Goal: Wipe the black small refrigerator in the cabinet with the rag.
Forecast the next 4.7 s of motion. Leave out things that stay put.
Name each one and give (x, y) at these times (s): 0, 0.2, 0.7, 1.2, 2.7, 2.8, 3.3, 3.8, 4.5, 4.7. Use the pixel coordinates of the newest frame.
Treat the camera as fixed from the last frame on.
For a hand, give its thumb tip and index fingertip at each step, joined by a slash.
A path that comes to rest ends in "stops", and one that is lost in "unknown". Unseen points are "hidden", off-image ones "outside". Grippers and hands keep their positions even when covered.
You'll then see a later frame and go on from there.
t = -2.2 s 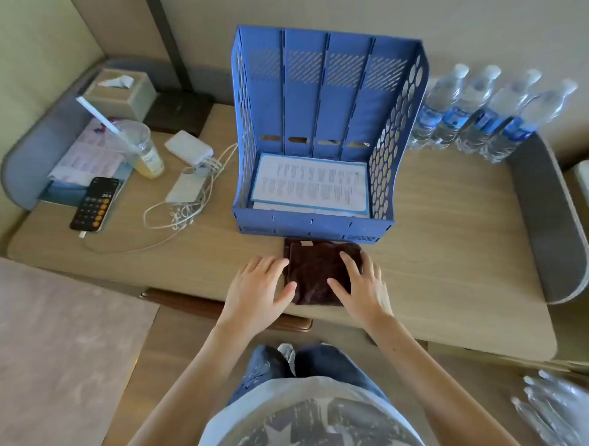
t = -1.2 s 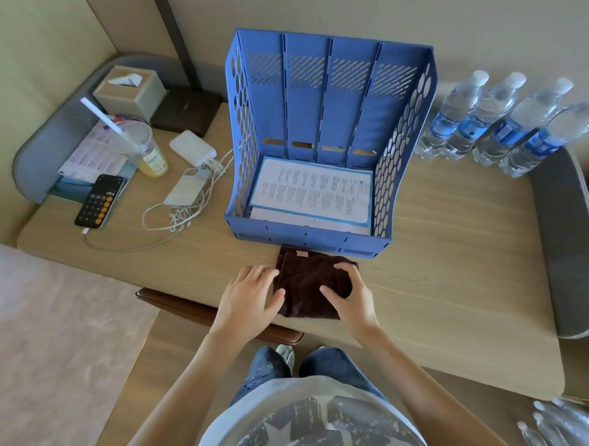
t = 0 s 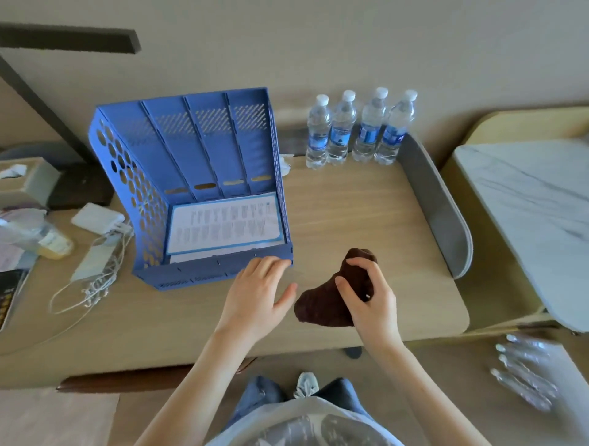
dark brown rag: (336, 294) (361, 298) (377, 430) outside outside outside hidden hidden outside outside
left hand: (293, 282)/(287, 263) (312, 276)/(311, 255) (331, 353)/(339, 330) outside outside outside outside outside outside outside
right hand: (340, 279)/(346, 264) (366, 283)/(378, 269) (393, 415)/(418, 415) outside outside outside unknown

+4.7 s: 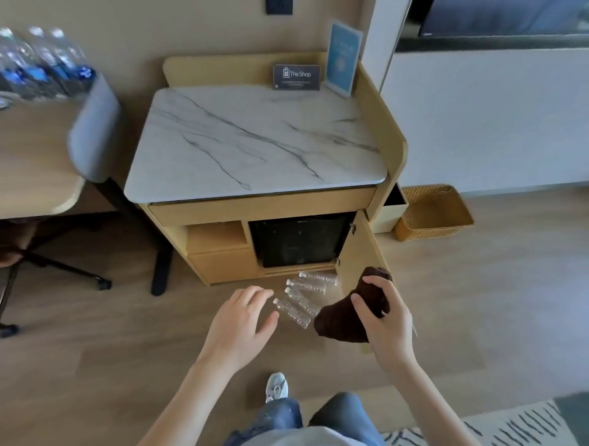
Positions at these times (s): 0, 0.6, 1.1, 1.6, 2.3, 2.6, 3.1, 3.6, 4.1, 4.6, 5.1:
dark brown rag: (351, 311) (325, 252) (302, 273) (298, 278) (293, 247) (290, 236) (289, 235) (284, 237) stops
left hand: (274, 312)/(272, 293) (285, 261)/(280, 251) (280, 271)/(278, 264) (283, 275)/(283, 267) (271, 237)/(261, 224) (272, 230)/(266, 217) (269, 229)/(266, 220) stops
right hand: (354, 297)/(363, 281) (326, 249)/(329, 232) (303, 272)/(304, 262) (299, 273)/(301, 266) (295, 241)/(297, 235) (290, 231)/(298, 226) (293, 228)/(300, 222) (275, 232)/(277, 226) (276, 235)/(272, 230) stops

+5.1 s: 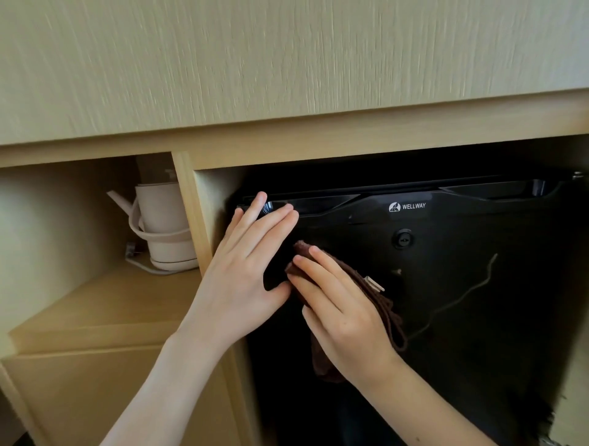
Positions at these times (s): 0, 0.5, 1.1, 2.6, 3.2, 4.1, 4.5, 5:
dark brown rag: (350, 308) (326, 308) (426, 312) (411, 319) (413, 320) (461, 303) (485, 289) (484, 294)
left hand: (286, 268)/(291, 207) (261, 284)/(265, 217) (322, 280)/(323, 218) (323, 279)/(317, 224) (323, 280)/(314, 227) (372, 279)/(377, 236) (346, 276)/(346, 237) (346, 285)/(345, 243)
right hand: (309, 291)/(300, 269) (291, 294)/(283, 265) (426, 291)/(443, 257) (398, 297)/(397, 260) (404, 281)/(420, 248) (451, 263)/(476, 233) (497, 237)/(530, 215) (490, 243)/(518, 218)

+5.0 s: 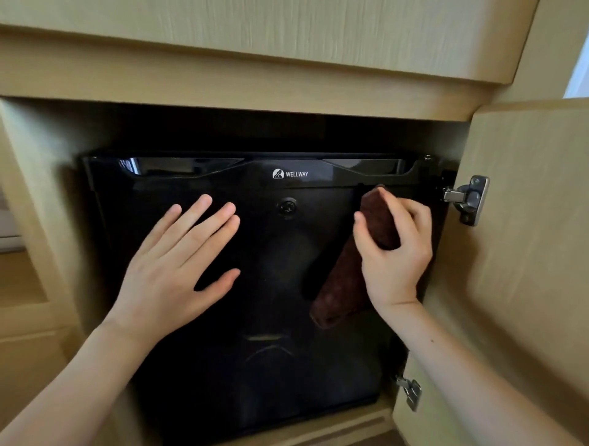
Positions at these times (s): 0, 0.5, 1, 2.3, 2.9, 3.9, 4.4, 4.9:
dark brown rag: (357, 260) (354, 267) (371, 300) (320, 318) (304, 324) (273, 358) (283, 364) (283, 363)
left hand: (232, 257)/(230, 211) (244, 252)/(236, 209) (239, 253)/(235, 210) (214, 302)/(223, 260) (213, 300)/(219, 259) (207, 299)/(211, 258) (203, 302)/(208, 259) (201, 302)/(208, 260)
right hand: (364, 214)/(385, 192) (352, 225)/(369, 200) (393, 258)/(418, 244) (301, 281)/(305, 261) (288, 282)/(293, 261) (245, 330)/(246, 305) (247, 349)/(243, 325) (254, 344)/(255, 317)

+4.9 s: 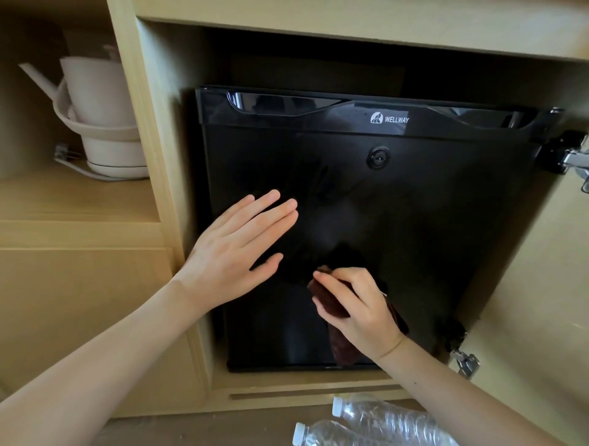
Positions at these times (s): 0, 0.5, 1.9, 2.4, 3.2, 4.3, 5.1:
dark brown rag: (347, 313) (345, 309) (327, 295) (338, 282) (350, 309) (420, 275) (423, 280)
left hand: (278, 244)/(289, 204) (279, 243)/(289, 205) (280, 243)/(290, 204) (278, 242)/(290, 205) (278, 246)/(291, 205) (282, 242)/(290, 206) (346, 237)/(361, 197)
right hand: (320, 291)/(323, 267) (317, 288)/(319, 263) (316, 259)/(331, 231) (326, 244)/(335, 220) (327, 277)/(337, 257) (431, 247)/(464, 226) (447, 248)/(474, 236)

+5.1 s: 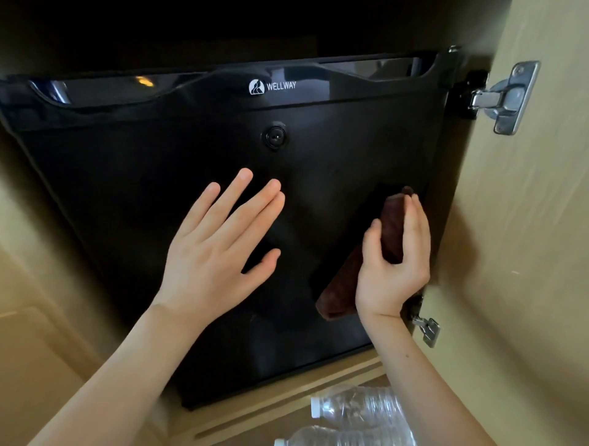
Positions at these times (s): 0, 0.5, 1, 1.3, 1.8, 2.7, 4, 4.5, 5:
dark brown rag: (365, 260) (369, 282) (372, 327) (366, 300) (367, 325) (314, 309) (304, 288) (361, 300) (351, 305)
left hand: (270, 234)/(272, 186) (279, 235)/(277, 185) (284, 234)/(278, 185) (285, 235)/(278, 186) (281, 237)/(277, 186) (207, 262)/(206, 215) (193, 264)/(202, 213) (195, 263)/(206, 212) (244, 251)/(254, 214)
right hand: (382, 221)/(406, 202) (384, 244)/(410, 229) (401, 296)/(416, 286) (391, 266)/(413, 252) (393, 292)/(411, 282) (277, 295)/(277, 271) (287, 256)/(294, 229) (371, 268)/(386, 250) (356, 268)/(377, 243)

